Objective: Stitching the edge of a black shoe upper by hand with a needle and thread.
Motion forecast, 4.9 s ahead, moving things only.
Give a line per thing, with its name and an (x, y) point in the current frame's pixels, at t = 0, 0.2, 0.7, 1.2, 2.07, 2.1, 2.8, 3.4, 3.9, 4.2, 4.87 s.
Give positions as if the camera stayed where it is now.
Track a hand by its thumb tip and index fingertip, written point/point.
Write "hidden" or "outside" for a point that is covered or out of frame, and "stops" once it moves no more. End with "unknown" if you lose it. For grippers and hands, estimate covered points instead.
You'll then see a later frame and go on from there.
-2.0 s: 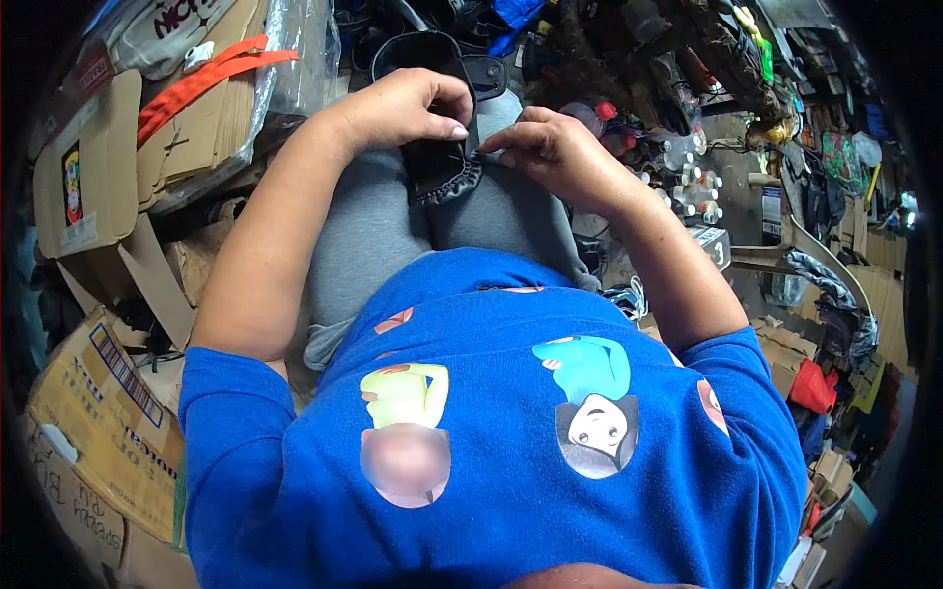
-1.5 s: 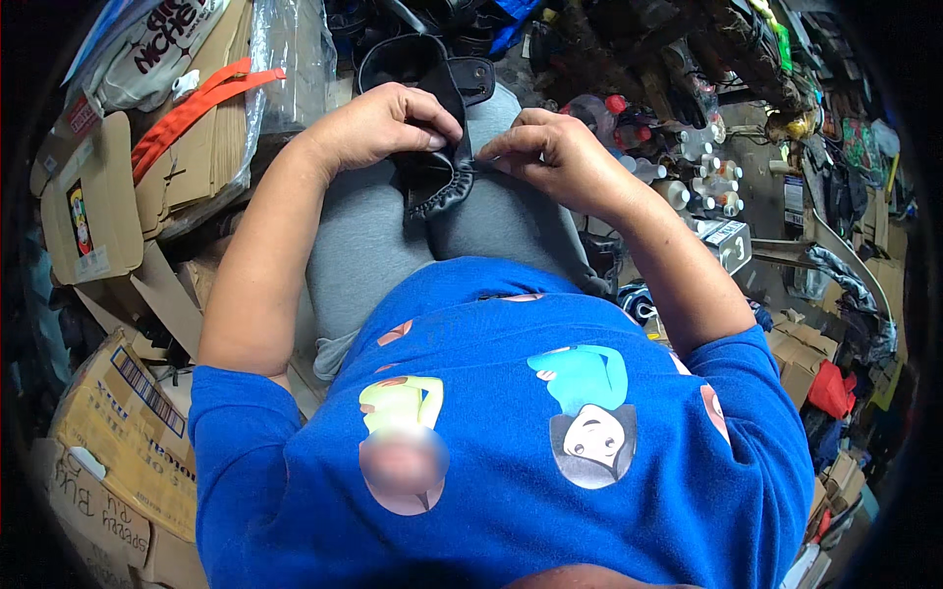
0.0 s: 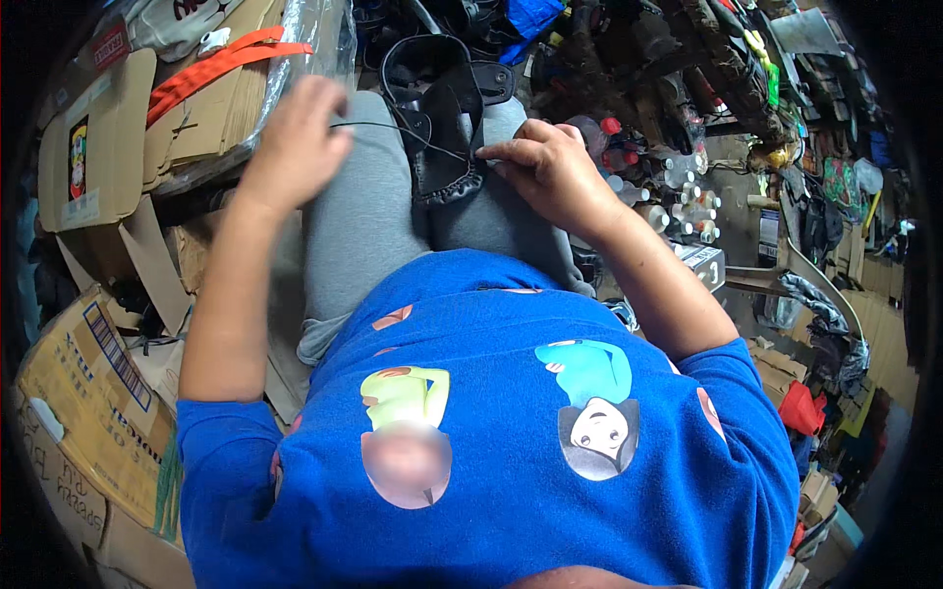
black thread with needle: (420, 138) (425, 135) (462, 153) (462, 153) (472, 162) (472, 162) (474, 163) (497, 162) (504, 167) (509, 160) (412, 168)
left hand: (340, 131)/(343, 118) (323, 155)/(358, 125) (427, 160)/(446, 150) (427, 160)/(444, 156) (442, 165)/(454, 157) (441, 171)/(455, 161) (451, 168)/(446, 161) (448, 158)/(451, 150) (449, 163)/(448, 154) (445, 163)/(448, 163) (325, 201)/(338, 191)
right hand: (502, 172)/(485, 161) (510, 176)/(486, 160) (521, 158)/(491, 149) (519, 154)/(489, 148) (509, 168)/(485, 160) (509, 169)/(486, 160) (487, 165)/(493, 159) (525, 178)/(527, 168) (537, 172)/(542, 167) (548, 124)/(541, 106) (587, 154)/(582, 150)

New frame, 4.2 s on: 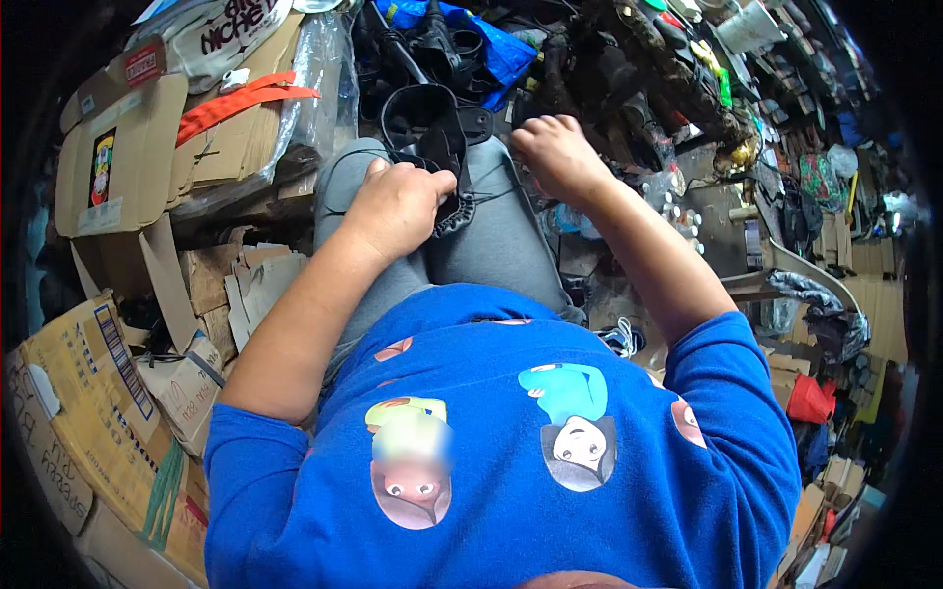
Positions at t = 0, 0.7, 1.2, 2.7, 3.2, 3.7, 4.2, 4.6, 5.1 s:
black leather shoe upper: (438, 153) (417, 163) (417, 163) (431, 155) (428, 163) stops
black thread with needle: (489, 191) (405, 203) (450, 194) (463, 195) (453, 185) (466, 188) (453, 193) (436, 192) (494, 182)
left hand: (433, 197)/(436, 197) (328, 233)/(340, 224) (371, 256)/(374, 253) (442, 204)/(456, 191) (437, 189)/(451, 176) (377, 240)/(381, 212) (313, 128)/(329, 154) (268, 215)/(271, 200) (455, 156)/(429, 129)
right hand: (521, 157)/(513, 142) (559, 180)/(554, 177) (526, 204)/(524, 201) (490, 207)/(471, 199) (477, 191)/(469, 189) (529, 176)/(514, 177) (536, 203)/(548, 204) (569, 176)/(551, 174) (593, 169)/(564, 174)

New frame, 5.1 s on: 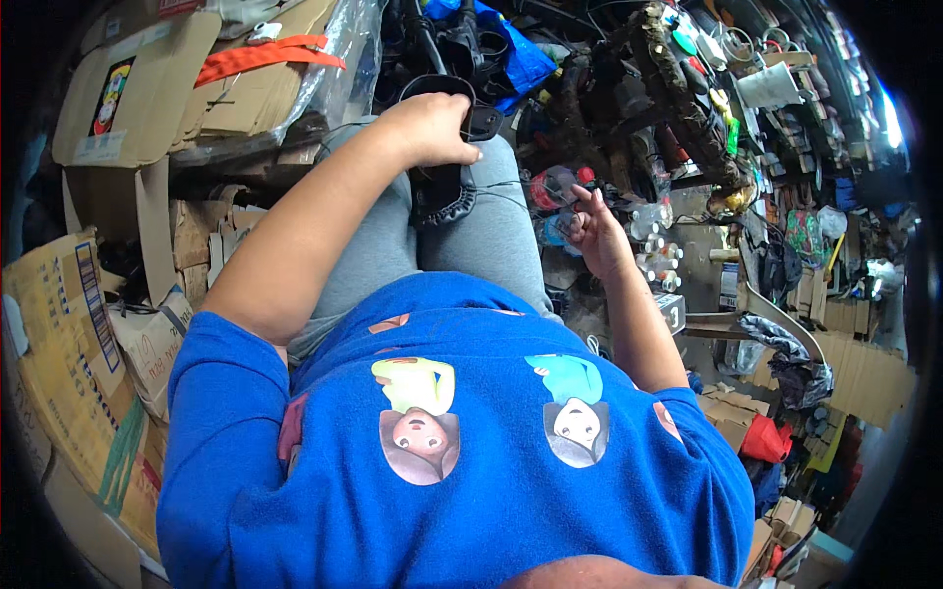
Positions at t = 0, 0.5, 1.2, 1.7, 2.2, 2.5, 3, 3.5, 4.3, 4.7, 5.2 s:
black leather shoe upper: (442, 155) (450, 148) (452, 143) (458, 133) (451, 137) stops
black thread with needle: (501, 184) (485, 185) (490, 204) (492, 200) (492, 185) (487, 182) (480, 179) (467, 170) (430, 161) (460, 169) (455, 175)
left hand: (475, 150)/(455, 119) (485, 181)/(480, 168) (492, 165)/(485, 155) (492, 163)/(484, 146) (470, 161)/(474, 140) (465, 160)/(475, 146) (465, 162)/(481, 151) (460, 166)/(482, 151) (331, 143)/(359, 120) (420, 174)/(438, 167) (415, 174)/(434, 170)
right hand: (600, 191)/(569, 190) (485, 204)/(500, 204) (499, 218)/(522, 228) (501, 218)/(520, 223) (520, 201)/(510, 187) (515, 192)/(500, 177) (508, 187)/(493, 174) (492, 185)/(482, 175) (498, 206)/(476, 185) (507, 187)/(481, 176) (498, 178)/(478, 173)

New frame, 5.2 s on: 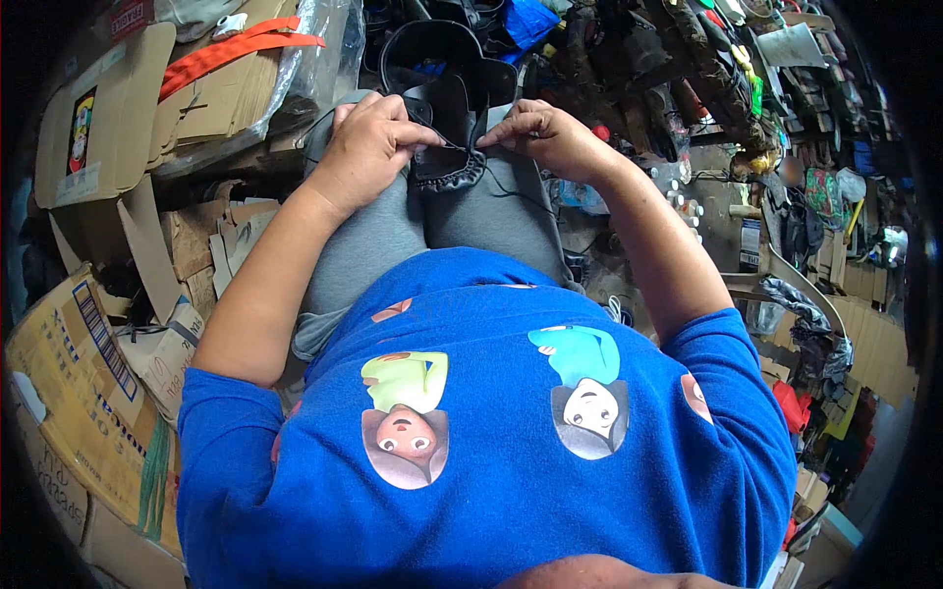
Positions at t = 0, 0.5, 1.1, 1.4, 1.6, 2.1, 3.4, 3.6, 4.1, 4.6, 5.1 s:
black thread with needle: (457, 147) (462, 145) (472, 148) (470, 153) (473, 150) (495, 138) (432, 152) (432, 152) (486, 143) (476, 152) (465, 145)
left hand: (413, 150)/(433, 145) (433, 145)/(448, 141) (452, 156)/(445, 140) (448, 148)/(442, 139) (428, 154)/(425, 145) (440, 148)/(442, 142) (235, 215)/(231, 206) (253, 204)/(250, 181) (458, 145)/(458, 122) (447, 158)/(475, 145) (444, 142)/(465, 129)
right hand: (504, 145)/(482, 142) (500, 153)/(476, 144) (484, 151)/(476, 137) (483, 154)/(489, 149) (501, 153)/(508, 147) (544, 101)/(546, 92) (619, 167)/(615, 159) (623, 175)/(618, 168) (506, 139)/(496, 133) (504, 166)/(486, 156) (496, 153)/(484, 151)

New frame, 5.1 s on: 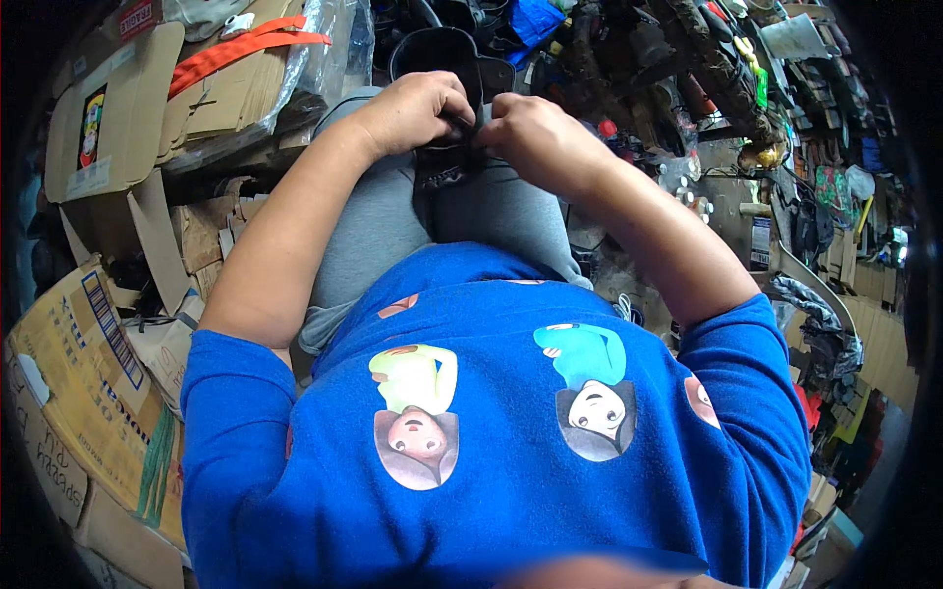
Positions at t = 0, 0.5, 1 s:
left hand: (449, 137)/(469, 124) (374, 188)/(376, 163) (307, 62)/(314, 103)
right hand: (500, 146)/(488, 145) (570, 130)/(558, 139) (542, 155)/(553, 158)

